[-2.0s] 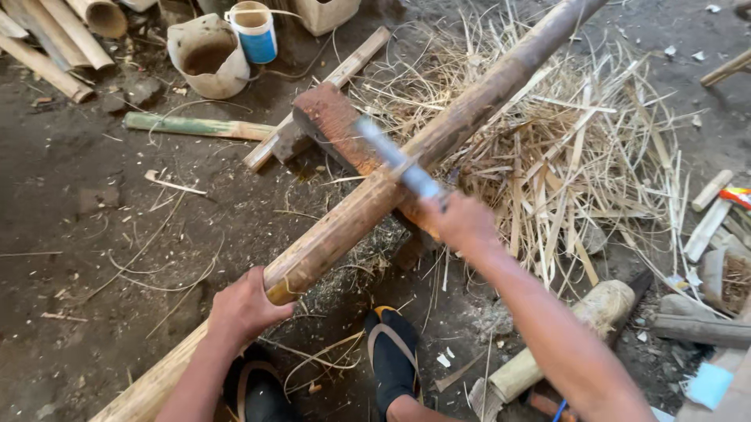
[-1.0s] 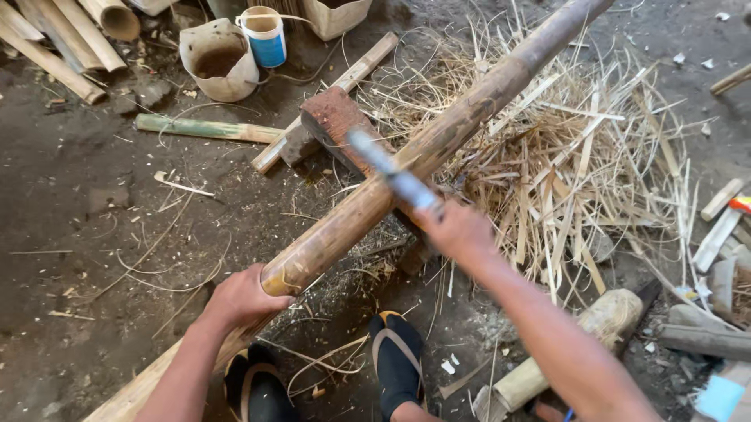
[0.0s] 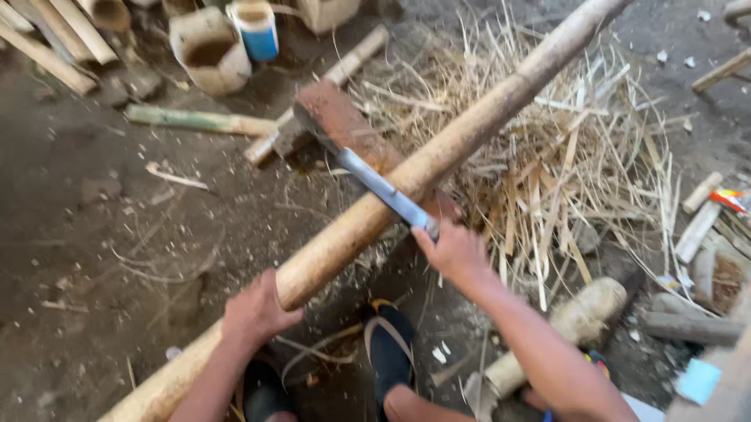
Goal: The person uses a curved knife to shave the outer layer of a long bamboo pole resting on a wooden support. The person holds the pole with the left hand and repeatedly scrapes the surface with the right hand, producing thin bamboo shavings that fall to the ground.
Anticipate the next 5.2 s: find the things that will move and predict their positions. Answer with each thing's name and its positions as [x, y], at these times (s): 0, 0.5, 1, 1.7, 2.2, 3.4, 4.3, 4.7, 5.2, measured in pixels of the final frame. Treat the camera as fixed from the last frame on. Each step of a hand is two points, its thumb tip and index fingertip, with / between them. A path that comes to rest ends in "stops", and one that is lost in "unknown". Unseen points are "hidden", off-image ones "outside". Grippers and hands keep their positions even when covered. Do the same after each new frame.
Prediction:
long bamboo pole: [364, 220] [357, 221] [376, 212] [376, 213] [373, 209] [389, 213] [386, 219] [379, 215] [376, 212]
curved steel knife: [395, 200] [378, 204] [383, 207] [445, 163] [418, 175] [379, 231] [365, 264] [398, 211] [420, 192]
right hand: [408, 237]/[434, 243] [401, 240]/[427, 246] [413, 230]/[434, 251] [441, 195]/[469, 211] [421, 205]/[449, 216] [397, 265]/[419, 280] [392, 273]/[421, 275] [421, 230]/[448, 243] [434, 218]/[456, 223]

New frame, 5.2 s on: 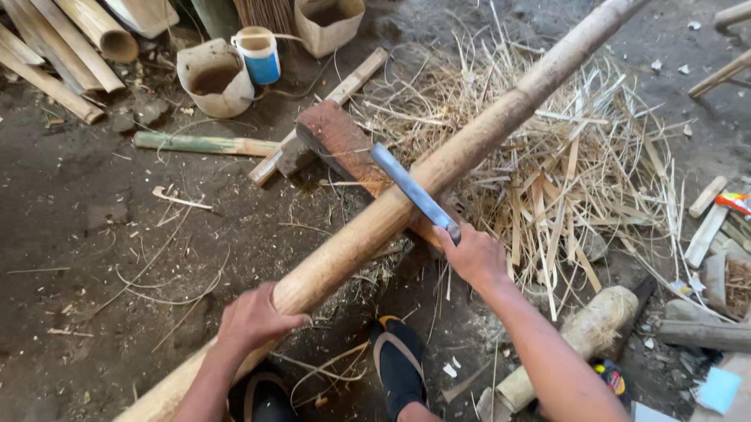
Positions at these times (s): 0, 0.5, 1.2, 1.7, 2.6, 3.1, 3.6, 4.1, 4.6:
long bamboo pole: [378, 222] [369, 227] [368, 222] [370, 225] [364, 219] [359, 221] [373, 225] [377, 231] [377, 224]
curved steel knife: [422, 200] [387, 210] [437, 172] [428, 182] [429, 170] [382, 203] [425, 188] [392, 216] [373, 237]
left hand: [302, 317]/[277, 290] [300, 327]/[269, 287] [296, 322]/[265, 287] [293, 322]/[266, 293] [293, 315]/[268, 285] [291, 314]/[264, 284] [303, 329]/[271, 292] [314, 333]/[281, 287] [310, 330]/[283, 289]
right hand: [437, 227]/[459, 231] [406, 244]/[428, 256] [441, 207]/[464, 231] [426, 219]/[446, 241] [438, 199]/[462, 223] [406, 228]/[431, 246] [442, 214]/[466, 227] [406, 259]/[430, 272] [400, 261]/[429, 267]

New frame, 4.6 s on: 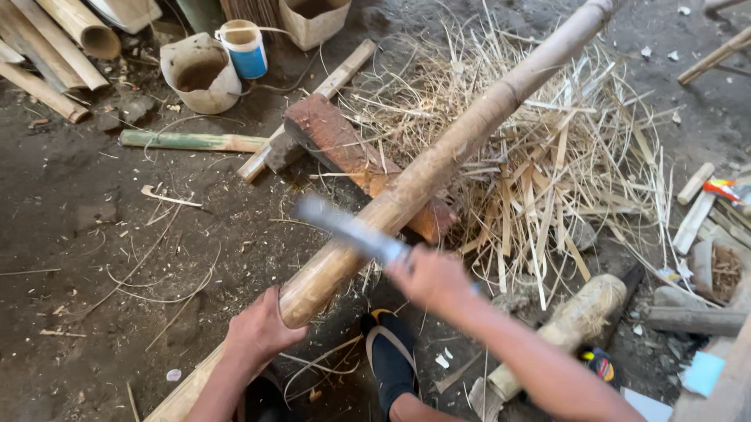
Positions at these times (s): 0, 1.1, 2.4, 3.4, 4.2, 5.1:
long bamboo pole: [371, 225] [367, 231] [364, 228] [363, 234] [362, 231] [316, 239]
curved steel knife: [366, 238] [426, 190] [367, 245] [343, 287] [426, 188] [414, 182]
left hand: [305, 332]/[278, 292] [299, 329]/[276, 294] [303, 330]/[270, 296] [297, 328]/[274, 305] [331, 297]/[304, 266] [322, 283]/[298, 235]
right hand: [393, 261]/[423, 267] [439, 229]/[464, 241] [398, 270]/[426, 273] [386, 282]/[416, 284] [448, 212]/[468, 226] [424, 214]/[446, 225]

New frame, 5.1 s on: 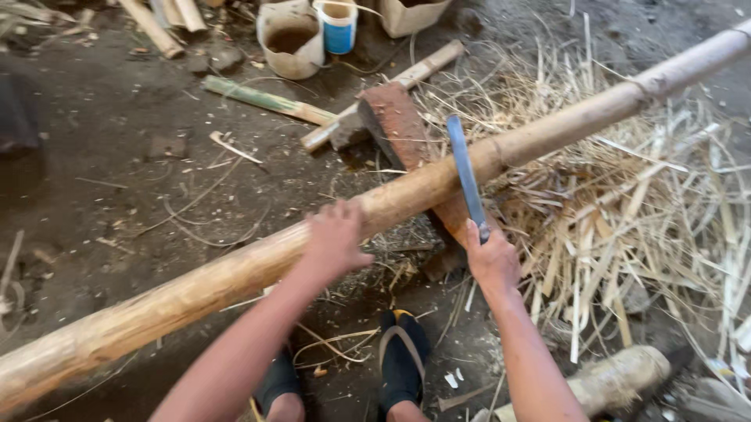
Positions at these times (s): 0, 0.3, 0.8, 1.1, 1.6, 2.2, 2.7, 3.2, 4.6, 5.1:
long bamboo pole: [359, 218] [345, 228] [358, 236] [362, 237] [367, 225] [368, 228] [363, 227] [363, 228] [357, 230] [357, 231]
curved steel knife: [469, 186] [441, 189] [404, 219] [431, 207] [408, 216] [390, 238] [457, 207] [408, 214] [467, 194] [358, 254]
left hand: [354, 261]/[343, 210] [332, 262]/[327, 225] [313, 284]/[298, 239] [317, 283]/[299, 246] [315, 276]/[296, 244] [290, 290]/[277, 247] [305, 286]/[288, 240] [307, 281]/[288, 240] [313, 282]/[284, 251] [308, 280]/[281, 251]
right hand: [473, 221]/[491, 238] [445, 226]/[464, 236] [414, 255]/[440, 272] [432, 244]/[458, 259] [438, 244]/[463, 256] [416, 273]/[447, 272] [468, 260]/[497, 215] [431, 270]/[453, 263] [475, 247]/[492, 255] [404, 284]/[428, 281]

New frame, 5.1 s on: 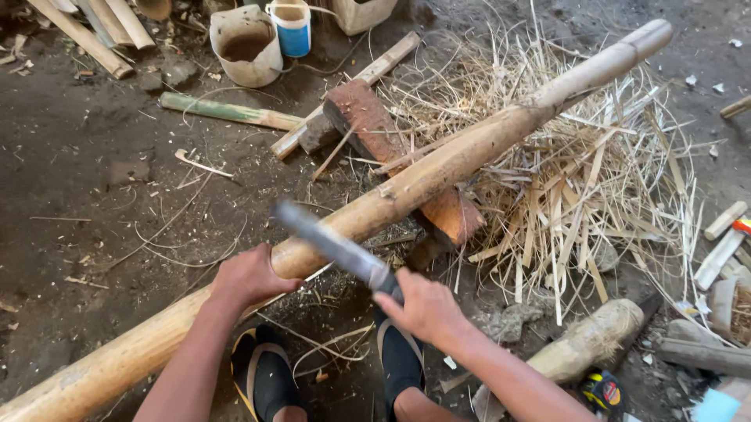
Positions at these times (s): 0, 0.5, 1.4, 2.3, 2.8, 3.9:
long bamboo pole: [340, 230] [340, 219] [345, 225] [346, 221] [348, 218] [341, 207]
curved steel knife: [345, 252] [388, 193] [533, 154] [343, 242] [344, 248] [435, 159]
left hand: [299, 285]/[267, 260] [301, 282]/[269, 257] [303, 282]/[272, 260] [307, 278]/[278, 244] [304, 274]/[275, 250] [297, 264]/[276, 237]
right hand: [394, 275]/[416, 269] [406, 258]/[427, 262] [525, 196]/[538, 214] [392, 270]/[414, 269] [395, 270]/[419, 262] [443, 218]/[459, 222]

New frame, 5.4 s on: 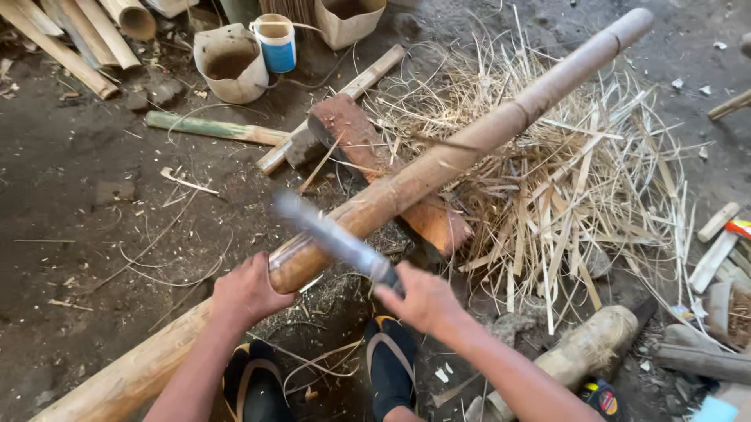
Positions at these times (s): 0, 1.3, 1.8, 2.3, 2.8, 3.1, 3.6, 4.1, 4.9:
curved steel knife: [346, 245] [332, 265] [379, 219] [384, 215] [388, 213] [397, 200] [413, 177] [435, 162] [392, 192]
left hand: [293, 296]/[263, 262] [285, 287]/[261, 259] [284, 289]/[260, 264] [306, 309]/[278, 261] [301, 303]/[273, 266] [302, 298]/[278, 261] [305, 294]/[277, 262] stops
right hand: [395, 269]/[417, 260] [390, 292]/[410, 271] [414, 265]/[434, 262] [407, 277]/[426, 266] [403, 264]/[422, 271] [412, 248]/[430, 260] [437, 217]/[459, 214] [431, 210]/[443, 234] [406, 237]/[433, 241]

